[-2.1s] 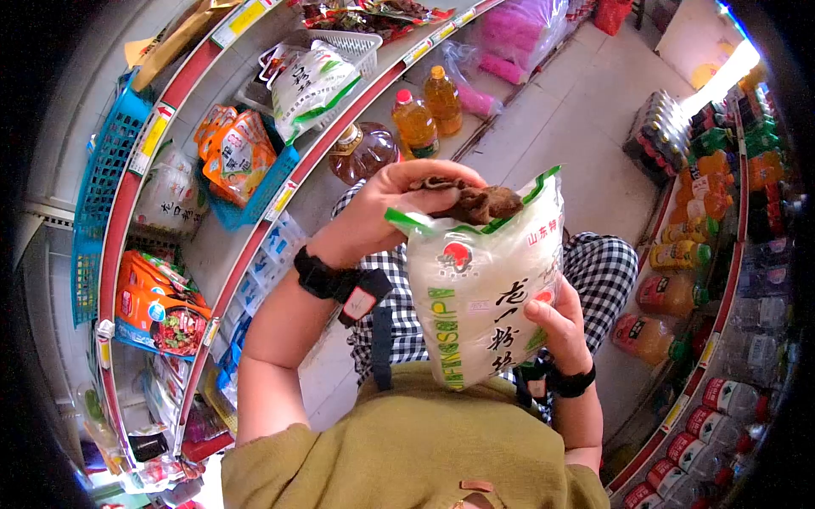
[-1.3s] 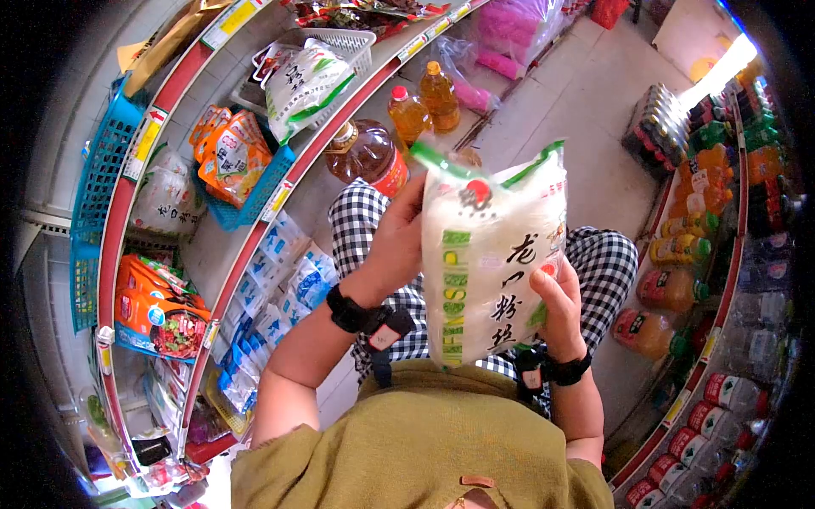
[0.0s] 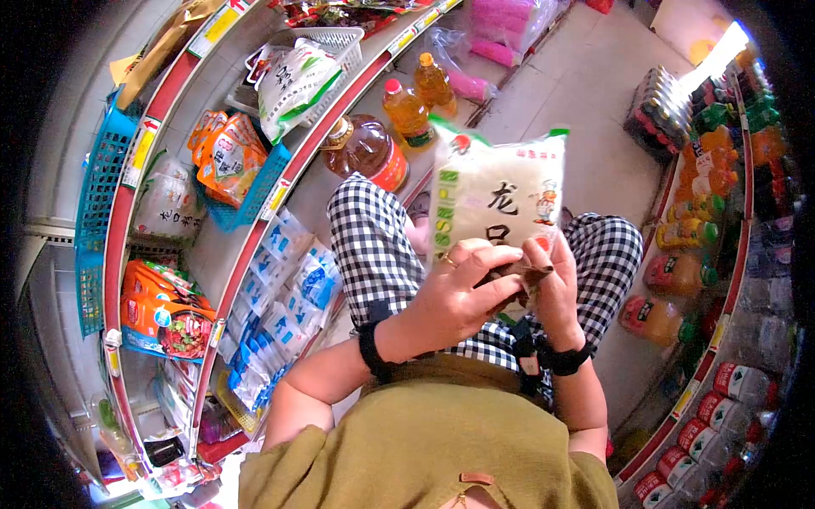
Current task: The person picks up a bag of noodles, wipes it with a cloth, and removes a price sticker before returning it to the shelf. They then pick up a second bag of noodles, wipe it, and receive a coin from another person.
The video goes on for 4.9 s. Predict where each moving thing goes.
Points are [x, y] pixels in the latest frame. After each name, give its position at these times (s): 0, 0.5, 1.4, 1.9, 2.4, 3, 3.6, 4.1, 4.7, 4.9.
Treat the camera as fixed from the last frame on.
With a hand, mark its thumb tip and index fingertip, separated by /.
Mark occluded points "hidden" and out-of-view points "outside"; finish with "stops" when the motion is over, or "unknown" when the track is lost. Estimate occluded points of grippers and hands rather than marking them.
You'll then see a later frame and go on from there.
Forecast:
white and green noodle bag: [497, 216] [502, 220] [466, 237] [469, 235] [461, 225] [418, 193] [244, 116] [246, 91] stops
brown cloth: [520, 280] [519, 268] [512, 221] [501, 224] [495, 261] [511, 240] [511, 241] [494, 232] [479, 223] [477, 226]
left hand: [497, 296]/[518, 279] [473, 251]/[439, 180] [446, 236]/[452, 214] [452, 239]/[458, 215] [438, 227]/[447, 202] [373, 203]/[387, 173] [193, 125]/[211, 113] [215, 120]/[223, 132] [163, 218]/[144, 230] [175, 217]/[151, 236]
right hand: [532, 239]/[524, 216] [543, 232]/[528, 216] [537, 239]/[530, 212] [532, 235]/[523, 212] [525, 253]/[511, 234] [510, 262]/[506, 233] [513, 251]/[513, 231] [500, 237]/[502, 218] [484, 228]/[485, 212] [483, 230]/[484, 216]

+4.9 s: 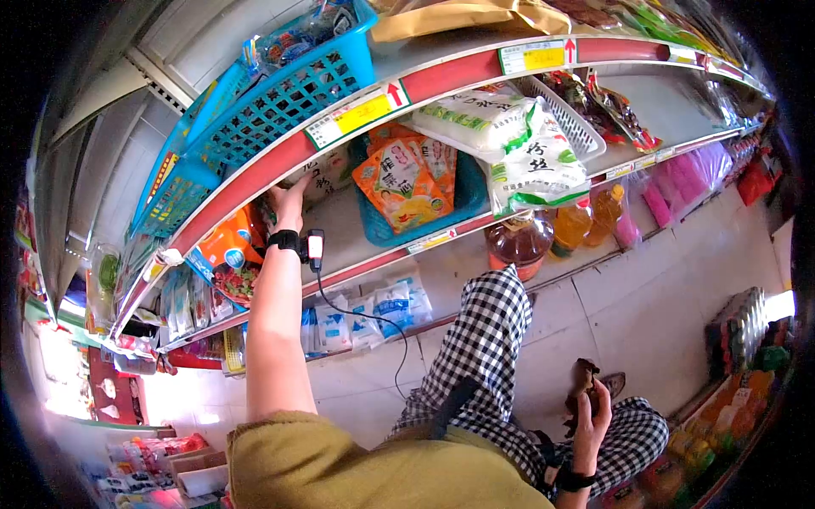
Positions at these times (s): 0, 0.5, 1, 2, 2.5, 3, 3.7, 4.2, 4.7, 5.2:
brown cloth: [581, 384] [587, 395] [623, 417] [606, 399] [692, 340] [706, 287] [697, 295] [707, 295] [700, 301] [731, 310]
white and green noodle bag: [318, 178] [297, 217] [478, 334] [579, 384] [650, 319] [667, 282] [663, 295] stops
left hand: [312, 170]/[271, 165] [305, 213]/[275, 214] [457, 362]/[439, 309] [574, 402]/[586, 367] [641, 338]/[659, 299] [663, 298]/[676, 264] [652, 306]/[665, 274] [660, 297]/[674, 269] [664, 304]/[675, 268] [671, 297]/[669, 274]
right hand: [584, 392]/[590, 379] [589, 400]/[596, 385] [638, 421]/[636, 406] [605, 416]/[621, 398] [692, 358]/[705, 336] [706, 305]/[716, 284] [697, 308]/[705, 289] [708, 311]/[712, 293] [703, 317]/[710, 298] [731, 321]/[744, 309]

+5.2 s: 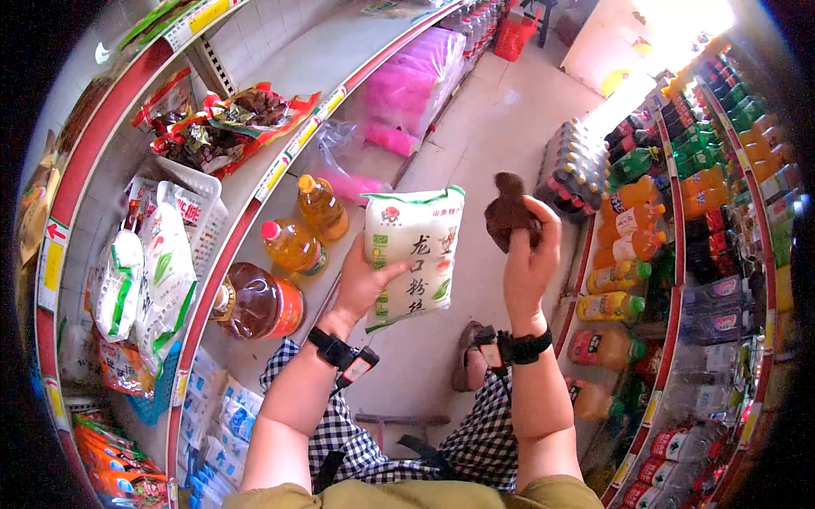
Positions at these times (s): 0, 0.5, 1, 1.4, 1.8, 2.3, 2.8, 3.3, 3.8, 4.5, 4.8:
brown cloth: [511, 215] [441, 237] [465, 249] [492, 258] [476, 267] [472, 281] [481, 274] [441, 240] [458, 230] [456, 221] [401, 251]
white and green noodle bag: [411, 255] [411, 261] [420, 262] [418, 257] [412, 266] [404, 269] [411, 280] [406, 283] [407, 272] [410, 275] [395, 255]
left hand: [412, 262]/[396, 235] [417, 275]/[400, 236] [417, 281]/[400, 235] [410, 281]/[391, 233] [400, 292]/[391, 241] [392, 293]/[385, 243] [398, 303]/[395, 250] [416, 294]/[405, 250] [412, 281]/[396, 239] [417, 279]/[403, 245] [390, 258]/[383, 235]
right hand: [523, 226]/[533, 198] [449, 245]/[435, 226] [477, 242]/[468, 217] [490, 238]/[496, 209] [479, 249]/[477, 235] [474, 262]/[468, 248] [491, 234]/[486, 233] [461, 250]/[451, 231] [470, 249]/[464, 224] [449, 252]/[443, 226] [415, 291]/[396, 255]

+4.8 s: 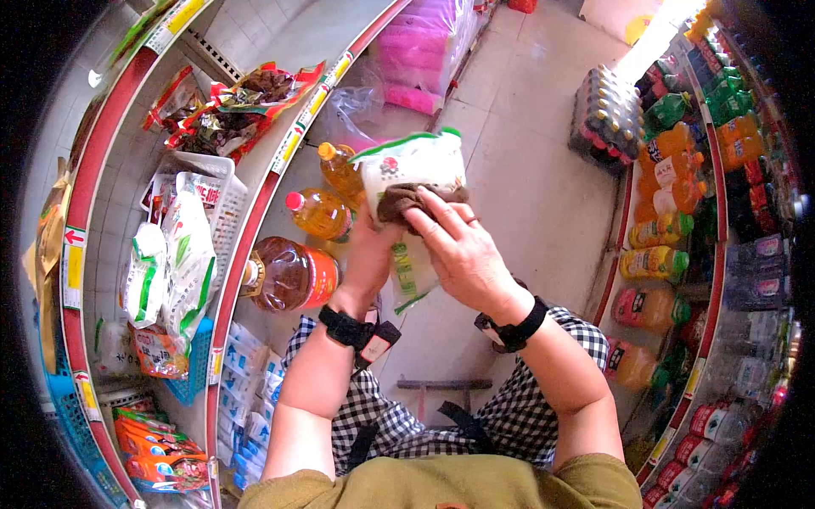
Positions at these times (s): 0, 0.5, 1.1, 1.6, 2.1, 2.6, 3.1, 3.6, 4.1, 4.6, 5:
brown cloth: [418, 204] [451, 170] [423, 211] [402, 228] [442, 203] [502, 164] [508, 186] [466, 265] [476, 226] [492, 208] [492, 214]
white and green noodle bag: [415, 210] [419, 220] [362, 186] [405, 186] [378, 195] [437, 224] [435, 219] [379, 188] [365, 173] [176, 175] [167, 187]
left hand: [410, 213]/[402, 190] [401, 209]/[401, 187] [342, 188]/[340, 165] [364, 191]/[391, 182] [336, 184]/[371, 172] [404, 217]/[410, 191] [404, 221]/[398, 183] [334, 210]/[341, 166] [370, 244]/[382, 188] [180, 188]/[193, 159] [159, 177]/[156, 178]
right hand: [438, 245]/[412, 208] [452, 215]/[443, 178] [430, 260]/[417, 234] [407, 280]/[389, 261] [457, 227]/[451, 218] [500, 176]/[492, 157] [506, 182]/[503, 168] [479, 219]/[470, 191] [498, 174]/[477, 165] [527, 176]/[504, 167] [528, 180]/[507, 169]

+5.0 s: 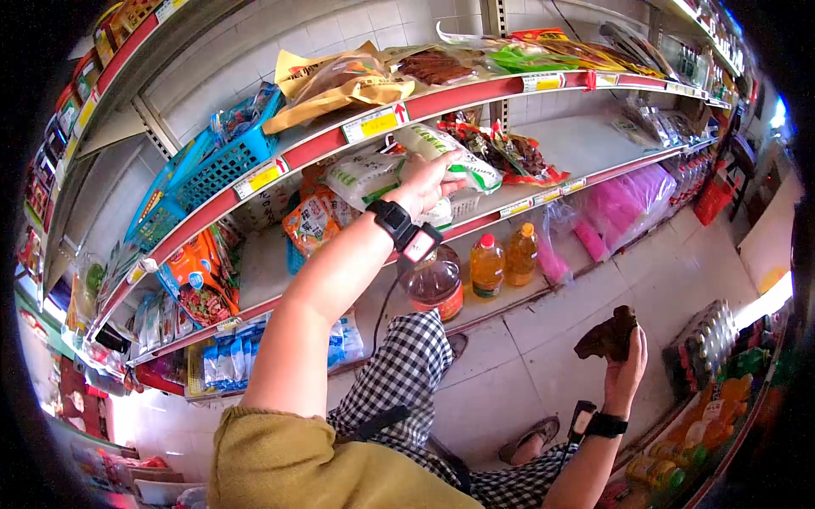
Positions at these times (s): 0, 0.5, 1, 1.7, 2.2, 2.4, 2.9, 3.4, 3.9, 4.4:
brown cloth: [607, 335] [604, 337] [594, 367] [581, 391] [579, 388] [578, 386] [574, 391] [578, 392] [654, 326] [626, 309]
white and green noodle bag: [261, 210] [261, 210] hidden hidden hidden hidden [243, 255] [298, 292] [570, 271] [575, 306]
left hand: [459, 149]/[447, 144] [409, 205]/[411, 183] [263, 210]/[257, 208] [260, 201]/[251, 195] [265, 210]/[259, 202] [266, 211]/[256, 201] [234, 248]/[229, 242] [273, 294]/[282, 273] [557, 287]/[554, 254] [564, 320]/[565, 286]
right hand: [638, 327]/[631, 315] [629, 329]/[626, 316] [619, 354]/[617, 344] [607, 378]/[606, 372] [600, 375]/[598, 370] [599, 376]/[599, 370] [596, 383]/[599, 371] [601, 388]/[603, 375] [672, 339]/[682, 314] [611, 323]/[629, 303]

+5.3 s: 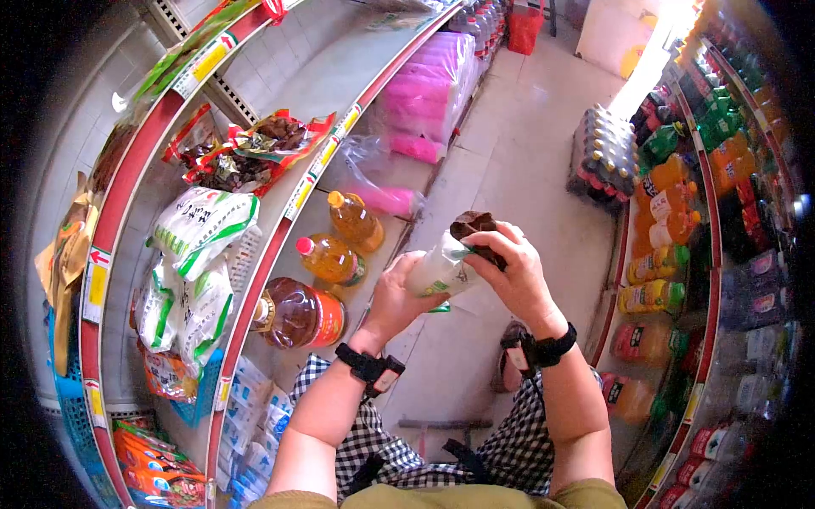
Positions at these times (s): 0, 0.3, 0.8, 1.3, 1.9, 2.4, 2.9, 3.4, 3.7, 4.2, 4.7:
brown cloth: [478, 235] [485, 242] [465, 241] [462, 264] [511, 241] [437, 242] [465, 225] [439, 256] [440, 246] [386, 211] [392, 249]
white and green noodle bag: [443, 267] [424, 270] [423, 264] [416, 270] [438, 271] [453, 261] [436, 263] [439, 259] [450, 250] [437, 272] [447, 255]
left hand: [446, 289]/[431, 255] [436, 283]/[423, 251] [426, 273]/[416, 243] [427, 280]/[427, 252] [434, 283]/[426, 251] [443, 275]/[426, 248] [430, 264]/[423, 240] [416, 264]/[421, 237] [396, 255]/[378, 217] [401, 243]/[392, 215] [404, 252]/[397, 227]
right hand: [473, 255]/[473, 233] [486, 253]/[490, 241] [478, 257]/[467, 240] [471, 271]/[459, 257] [519, 235]/[515, 225] [444, 284]/[426, 262] [466, 265]/[447, 238] [474, 250]/[490, 217] [469, 254]/[476, 234] [446, 277]/[456, 246] [465, 260]/[469, 233]

